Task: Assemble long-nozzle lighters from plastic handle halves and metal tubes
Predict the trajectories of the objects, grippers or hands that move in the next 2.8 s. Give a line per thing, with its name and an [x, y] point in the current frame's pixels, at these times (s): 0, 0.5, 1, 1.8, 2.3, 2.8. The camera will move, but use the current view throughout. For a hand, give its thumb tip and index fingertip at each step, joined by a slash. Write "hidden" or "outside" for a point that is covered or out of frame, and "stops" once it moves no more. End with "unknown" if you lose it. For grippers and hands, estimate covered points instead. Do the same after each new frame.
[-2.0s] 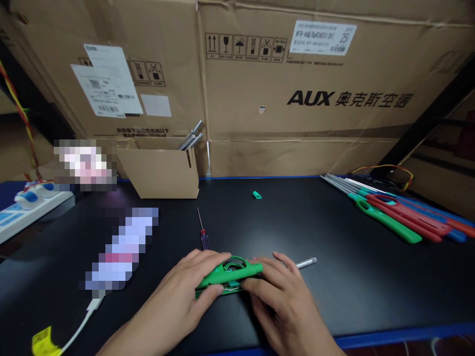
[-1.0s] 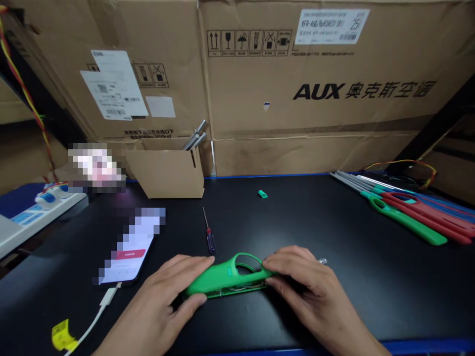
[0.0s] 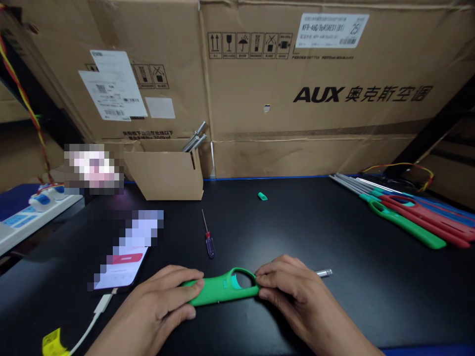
green long-nozzle lighter: [234, 289] [239, 288] [241, 287] [243, 287] [246, 280] [243, 280]
left hand: [196, 302]/[208, 292] [197, 304]/[212, 293] [208, 305]/[219, 289] [220, 304]/[230, 287] [213, 292]/[229, 279] [219, 298]/[226, 280]
right hand: [261, 289]/[255, 293] [271, 288]/[258, 281] [271, 286]/[263, 291] [266, 293]/[263, 293] [264, 284]/[265, 286] [259, 286]/[257, 278]

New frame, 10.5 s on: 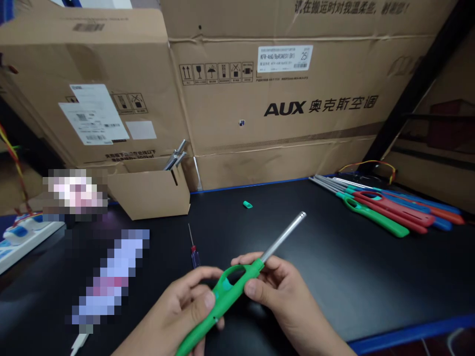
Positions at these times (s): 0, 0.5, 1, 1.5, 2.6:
green long-nozzle lighter: [235, 287] [232, 279] [231, 274] [229, 272] [232, 302]
left hand: [215, 290]/[223, 279] [218, 295]/[227, 277] [208, 282]/[218, 272] [210, 275]/[221, 266] [212, 322]/[227, 302]
right hand: [244, 288]/[238, 265] [240, 280]/[237, 261] [248, 255]/[234, 259] [248, 254]/[232, 262] [279, 320]/[264, 288]

